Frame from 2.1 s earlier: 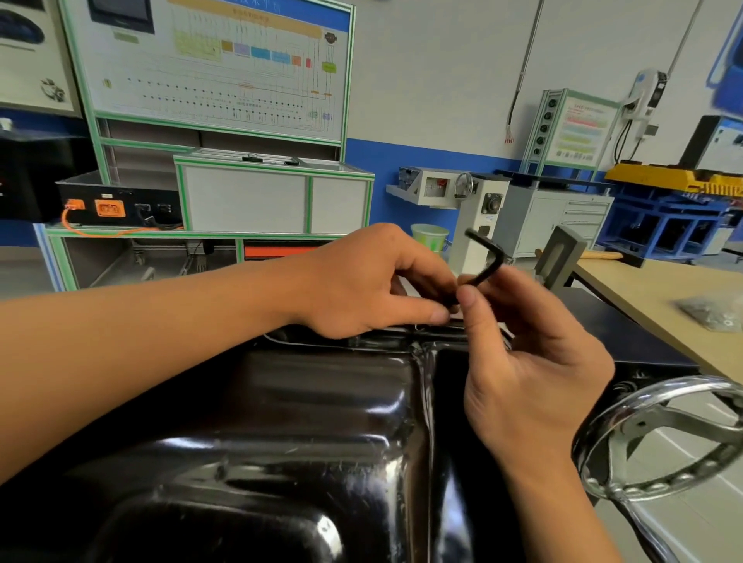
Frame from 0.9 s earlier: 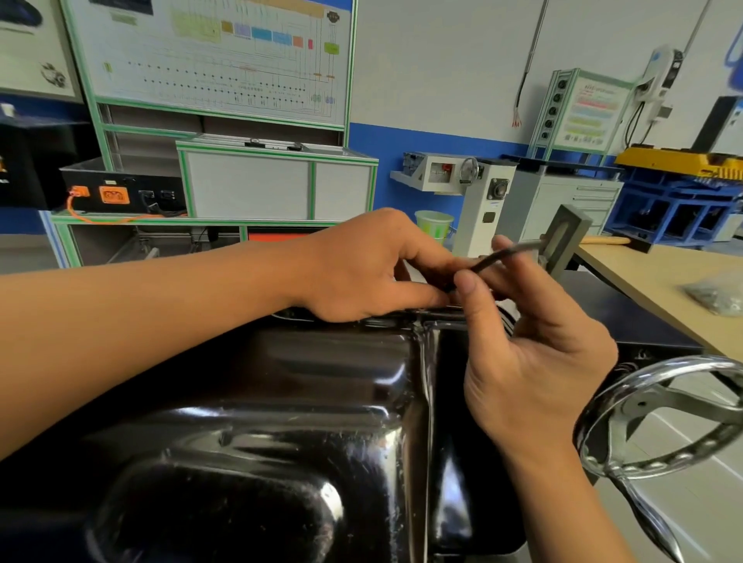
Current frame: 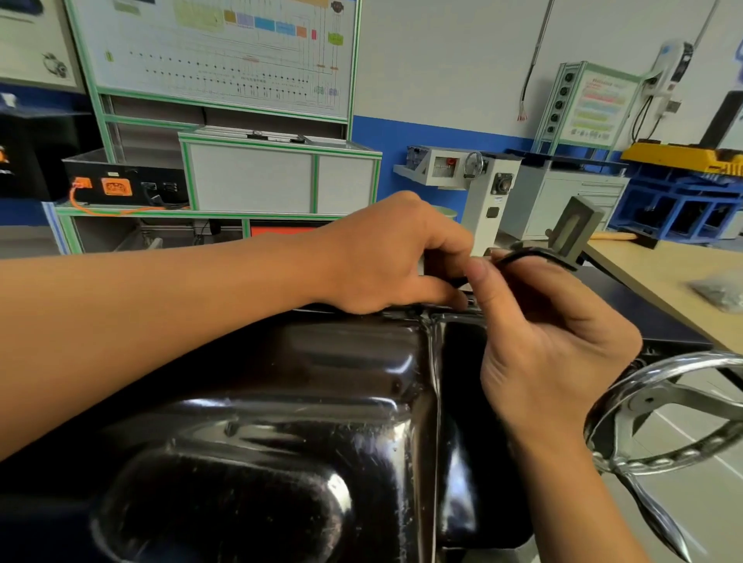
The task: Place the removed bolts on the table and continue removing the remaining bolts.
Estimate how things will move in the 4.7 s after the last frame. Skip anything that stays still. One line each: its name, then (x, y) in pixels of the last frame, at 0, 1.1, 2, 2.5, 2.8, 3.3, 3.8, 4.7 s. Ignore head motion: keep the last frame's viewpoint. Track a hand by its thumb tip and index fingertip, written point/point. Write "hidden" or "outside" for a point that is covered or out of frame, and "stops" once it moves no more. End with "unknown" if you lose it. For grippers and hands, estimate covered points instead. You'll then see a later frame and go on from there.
black L-shaped hex key: (502, 260) (492, 261) (499, 239) (493, 237) (495, 248) (505, 255) (511, 253) (497, 238)
left hand: (463, 296)/(447, 287) (462, 296)/(448, 297) (464, 278)/(491, 269) (460, 283)/(471, 289) (460, 289)/(448, 288) (462, 285)/(458, 284) (470, 287)/(477, 294) (452, 276)/(464, 278)
right hand: (480, 262)/(507, 255) (475, 267)/(492, 257) (491, 251)/(493, 229) (480, 256)/(475, 246) (465, 253)/(479, 250) (471, 255)/(475, 245) (488, 258)/(468, 247) (483, 260)/(466, 264)

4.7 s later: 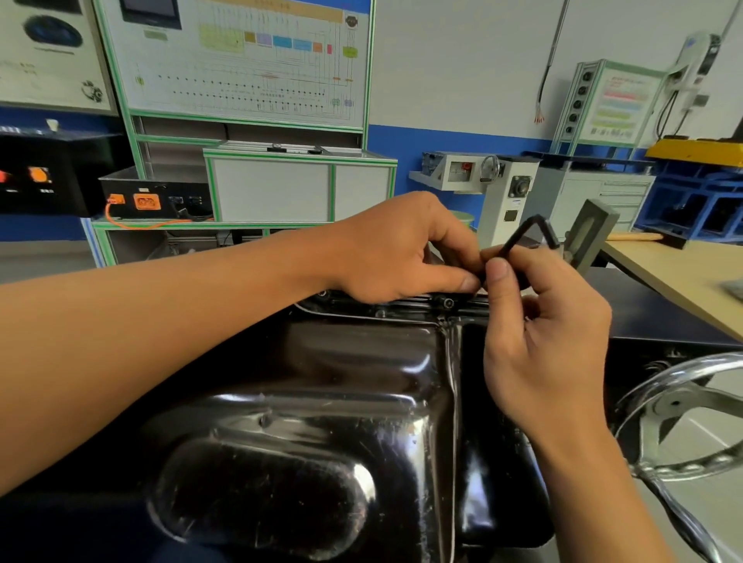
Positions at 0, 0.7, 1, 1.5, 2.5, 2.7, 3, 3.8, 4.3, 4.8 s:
black L-shaped hex key: (511, 243) (526, 264) (518, 269) (517, 300) (514, 283) (516, 283) (508, 279) outside hidden outside
left hand: (467, 280)/(480, 281) (474, 283)/(493, 277) (469, 287)/(487, 280) (479, 300)/(506, 290) (481, 297)/(463, 290) (484, 303)/(463, 297) (464, 309)/(474, 304) (733, 285)/outside outside outside
right hand: (497, 263)/(480, 268) (524, 267)/(510, 261) (511, 272)/(499, 269) (482, 292)/(489, 287) (486, 287)/(506, 278) (485, 283)/(492, 285) (503, 279)/(488, 267) outside unknown

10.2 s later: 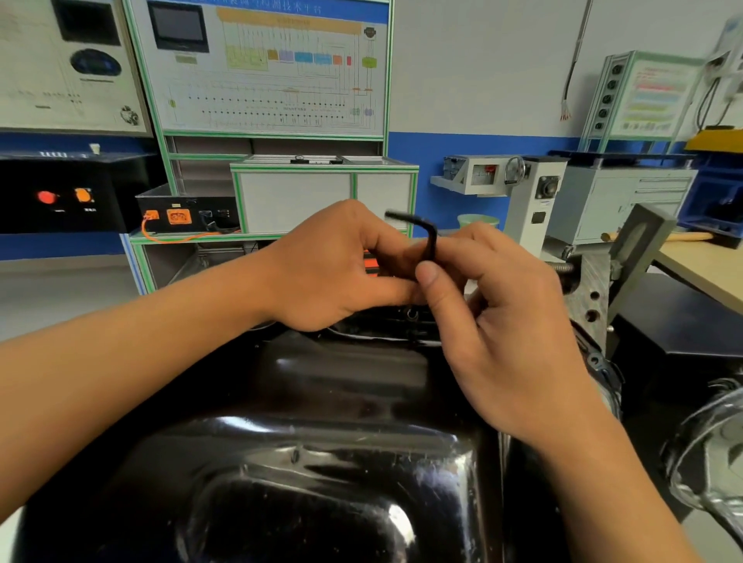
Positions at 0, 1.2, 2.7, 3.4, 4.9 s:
black L-shaped hex key: (428, 250) (435, 248) (444, 248) (422, 254) (443, 262)
left hand: (427, 296)/(432, 300) (430, 287)/(456, 273) (425, 292)/(430, 297) (426, 294)/(412, 300) (434, 296)/(415, 294)
right hand: (417, 269)/(401, 257) (423, 267)/(408, 264) (419, 269)/(426, 258) (421, 272)/(429, 264) (415, 269)/(428, 276)

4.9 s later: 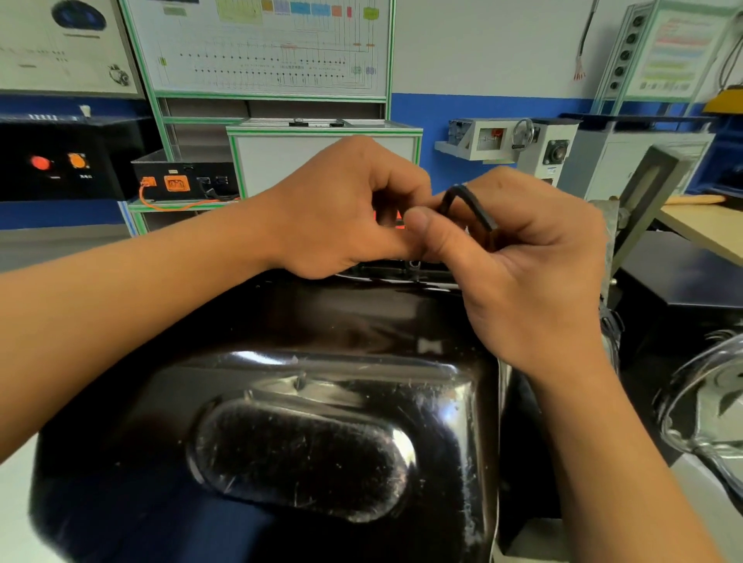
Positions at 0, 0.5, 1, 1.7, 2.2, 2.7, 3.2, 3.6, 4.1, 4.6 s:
black L-shaped hex key: (448, 202) (436, 189) (446, 198) (436, 192) (434, 187) (445, 195) (442, 189) (459, 216) (581, 245) outside
small silver bolt: hidden hidden hidden hidden hidden hidden hidden (415, 265) (445, 271) outside
left hand: (437, 240)/(418, 239) (439, 238)/(418, 233) (434, 239)/(412, 245) (438, 238)/(412, 236) (443, 230)/(432, 226) (445, 230)/(425, 229) (441, 254)/(449, 245) (413, 260)/(453, 265) (436, 278)/(481, 253) outside
right hand: (419, 208)/(432, 211) (410, 210)/(428, 201) (414, 212)/(427, 200) (422, 207)/(431, 201) (421, 205)/(431, 189) (412, 211)/(428, 196) (436, 200)/(416, 193) (469, 193)/(450, 189) (624, 224)/(589, 229) outside

